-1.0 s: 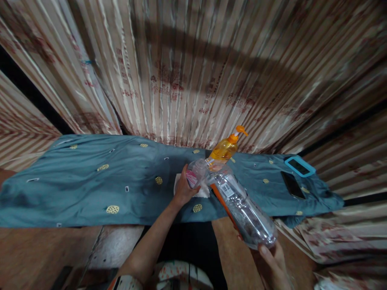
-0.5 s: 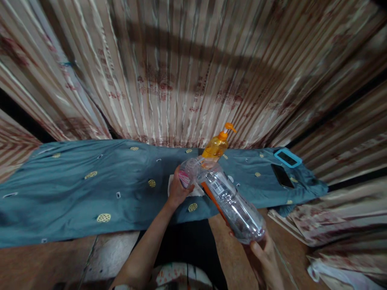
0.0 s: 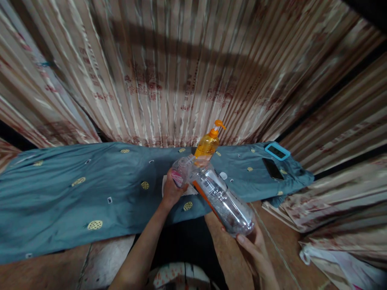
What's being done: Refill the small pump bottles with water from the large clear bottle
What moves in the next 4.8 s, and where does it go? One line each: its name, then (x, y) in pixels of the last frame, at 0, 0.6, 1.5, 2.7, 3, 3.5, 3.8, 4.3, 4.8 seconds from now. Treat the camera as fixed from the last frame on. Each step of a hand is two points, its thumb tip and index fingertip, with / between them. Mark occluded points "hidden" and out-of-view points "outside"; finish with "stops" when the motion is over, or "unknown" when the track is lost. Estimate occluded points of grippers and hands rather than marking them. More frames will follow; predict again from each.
large clear plastic water bottle: (224, 200) (225, 200) (229, 201) (232, 201) (231, 202) (232, 201) stops
right hand: (236, 230)/(240, 207) (236, 230)/(240, 210) (237, 227)/(244, 205) (239, 226)/(251, 205) stops

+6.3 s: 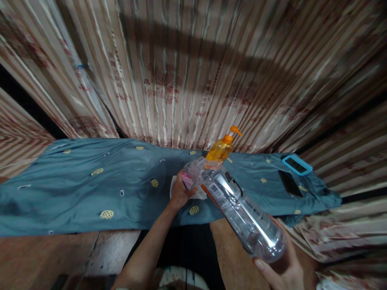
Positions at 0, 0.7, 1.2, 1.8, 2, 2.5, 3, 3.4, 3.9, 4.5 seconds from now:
left hand: (195, 189)/(186, 171) (196, 188)/(186, 171) (196, 188)/(186, 171) (201, 190)/(183, 165) (202, 185)/(183, 159) (203, 175)/(201, 162) (202, 173)/(201, 164) (203, 173)/(201, 164) (202, 171)/(200, 165) (205, 170)/(200, 163)
right hand: (250, 244)/(267, 221) (250, 245)/(269, 222) (251, 243)/(269, 221) (251, 236)/(266, 217) (253, 237)/(266, 216) (254, 239)/(270, 218) (251, 241)/(273, 218) (250, 243)/(276, 218) stops

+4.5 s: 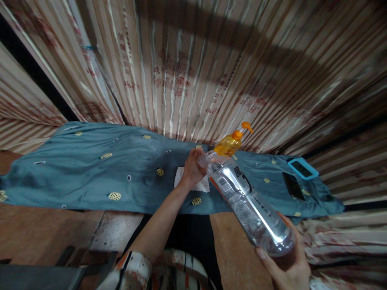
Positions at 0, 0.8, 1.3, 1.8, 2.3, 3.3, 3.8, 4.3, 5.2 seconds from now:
left hand: (210, 163)/(206, 157) (208, 164)/(205, 158) (214, 164)/(203, 150) (214, 165)/(199, 145) stops
right hand: (253, 235)/(279, 217) (254, 236)/(279, 216) (254, 237)/(280, 215) (252, 238)/(285, 214) (252, 238)/(283, 214) (253, 237)/(288, 212) (253, 238)/(285, 214) (253, 238)/(282, 215) (252, 238)/(281, 216)

